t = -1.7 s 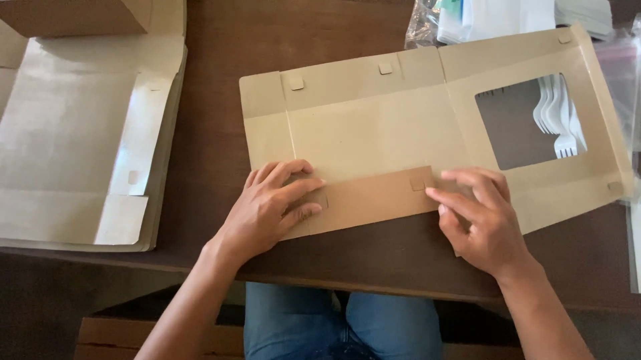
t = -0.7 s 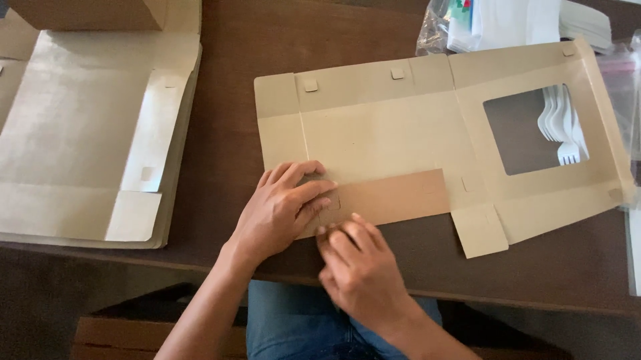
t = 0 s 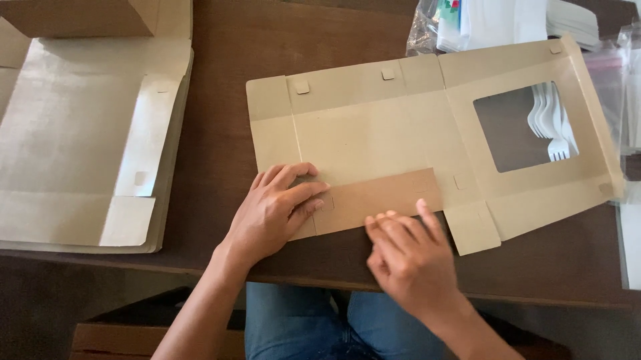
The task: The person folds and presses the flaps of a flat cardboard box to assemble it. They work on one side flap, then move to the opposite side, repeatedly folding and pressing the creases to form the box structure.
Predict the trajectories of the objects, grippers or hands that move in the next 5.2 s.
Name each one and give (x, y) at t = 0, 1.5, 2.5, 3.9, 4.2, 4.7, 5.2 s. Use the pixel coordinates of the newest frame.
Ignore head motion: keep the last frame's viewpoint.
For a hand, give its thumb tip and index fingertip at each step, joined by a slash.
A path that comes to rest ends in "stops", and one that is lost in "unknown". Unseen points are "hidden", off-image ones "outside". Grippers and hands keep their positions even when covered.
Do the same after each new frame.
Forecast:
left hand: (319, 201)/(324, 191) (318, 199)/(324, 191) (318, 199)/(325, 190) (365, 228)/(343, 176) (396, 225)/(379, 166) (441, 204)/(413, 157) (443, 204)/(413, 160)
right hand: (378, 243)/(366, 223) (346, 246)/(337, 226) (388, 237)/(380, 219) (441, 222)/(434, 207) (442, 223)/(436, 205) (452, 224)/(445, 195) (449, 225)/(449, 191)

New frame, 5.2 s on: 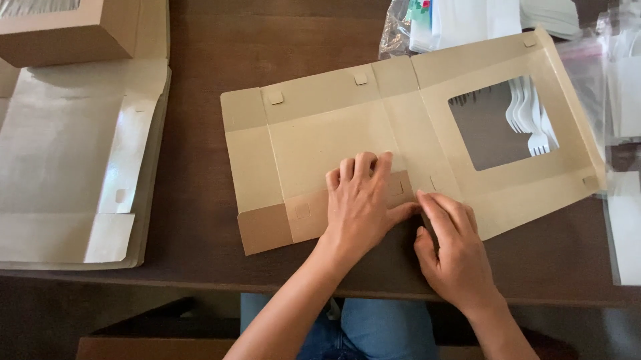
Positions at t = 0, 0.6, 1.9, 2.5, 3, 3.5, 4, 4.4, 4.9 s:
flat brown cardboard box with window: (398, 140) (390, 139) (379, 142) stops
left hand: (419, 206)/(386, 163) (362, 221)/(341, 174) (280, 201)/(278, 176) stops
right hand: (424, 228)/(421, 193) (410, 229)/(406, 205) (318, 252)/(306, 229) (287, 262)/(276, 235) (371, 241)/(363, 223) (409, 230)/(398, 219) (327, 247)/(323, 233) (288, 254)/(274, 237) (361, 242)/(351, 224)

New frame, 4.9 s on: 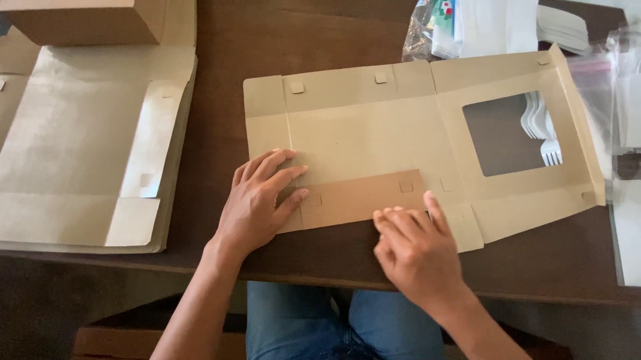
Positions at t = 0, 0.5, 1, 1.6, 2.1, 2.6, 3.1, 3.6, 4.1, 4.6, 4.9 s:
flat brown cardboard box with window: (412, 139) (415, 138) (417, 138) (346, 157) (295, 150) stops
left hand: (303, 193)/(303, 172) (301, 190)/(286, 158) (280, 198)/(233, 172) (160, 210)/(150, 188) (248, 251)/(237, 219) (331, 266)/(312, 219) (318, 207)/(305, 217) (314, 196)/(303, 196) (311, 197)/(299, 206) (308, 200)/(318, 187) (309, 198)/(316, 189)
right hand: (384, 236)/(374, 218) (429, 226)/(420, 209) (424, 227)/(419, 209) (348, 259)/(343, 232) (328, 277)/(329, 220) (349, 267)/(343, 216) (356, 239)/(362, 193) (350, 239)/(345, 207) (351, 233)/(344, 204) stops

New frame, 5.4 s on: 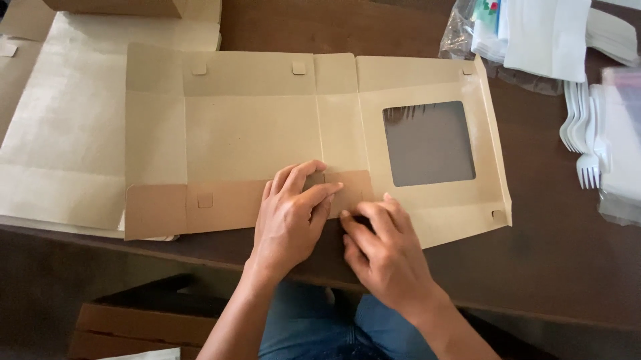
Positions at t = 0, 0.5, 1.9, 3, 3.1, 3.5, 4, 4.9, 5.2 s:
left hand: (324, 196)/(338, 189) (320, 194)/(338, 185) (323, 185)/(333, 177) (327, 190)/(319, 167) (328, 188)/(320, 166) (329, 189)/(319, 168) (330, 200)/(333, 177) (339, 204)/(333, 182) (339, 205)/(333, 181)
right hand: (348, 233)/(343, 215) (324, 248)/(318, 222) (356, 255)/(364, 214) (348, 192)/(358, 175) (344, 190)/(360, 174) (344, 184)/(353, 172) (345, 179)/(350, 173) (350, 240)/(347, 210) (356, 233)/(350, 210)

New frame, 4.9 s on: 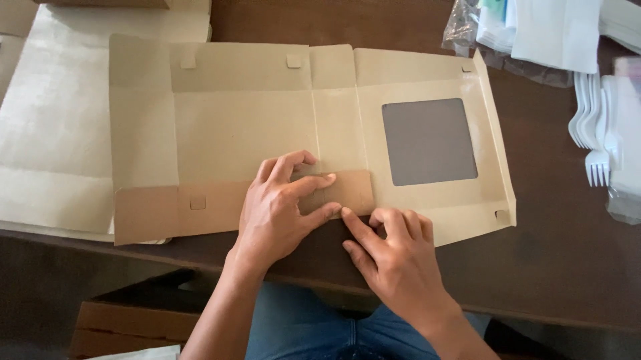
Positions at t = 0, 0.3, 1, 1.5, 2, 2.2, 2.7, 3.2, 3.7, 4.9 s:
right hand: (348, 243)/(345, 212) (354, 236)/(348, 212) (377, 232)/(371, 213) (347, 238)/(342, 212) (371, 231)/(367, 217) (377, 228)/(374, 217) (353, 240)/(346, 218) (373, 234)/(366, 217) (381, 234)/(370, 216) (378, 234)/(369, 213)

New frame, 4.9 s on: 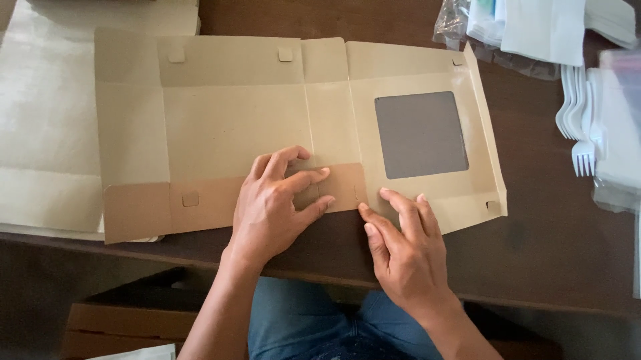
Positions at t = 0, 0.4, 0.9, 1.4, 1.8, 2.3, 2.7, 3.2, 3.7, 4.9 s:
left hand: (329, 199)/(324, 175) (334, 203)/(324, 173) (331, 201)/(323, 171) (334, 203)/(323, 174) (354, 206)/(324, 177) (340, 206)/(326, 175) (323, 201)/(321, 172) (320, 203)/(341, 186) (306, 201)/(339, 187) (298, 201)/(338, 184)
right hand: (372, 225)/(364, 205) (381, 226)/(374, 203) (372, 225)/(369, 200) (370, 228)/(363, 204) (375, 228)/(364, 207) (373, 227)/(365, 206) (364, 234)/(357, 208) (357, 236)/(355, 205) (354, 238)/(348, 211) (374, 227)/(370, 206)

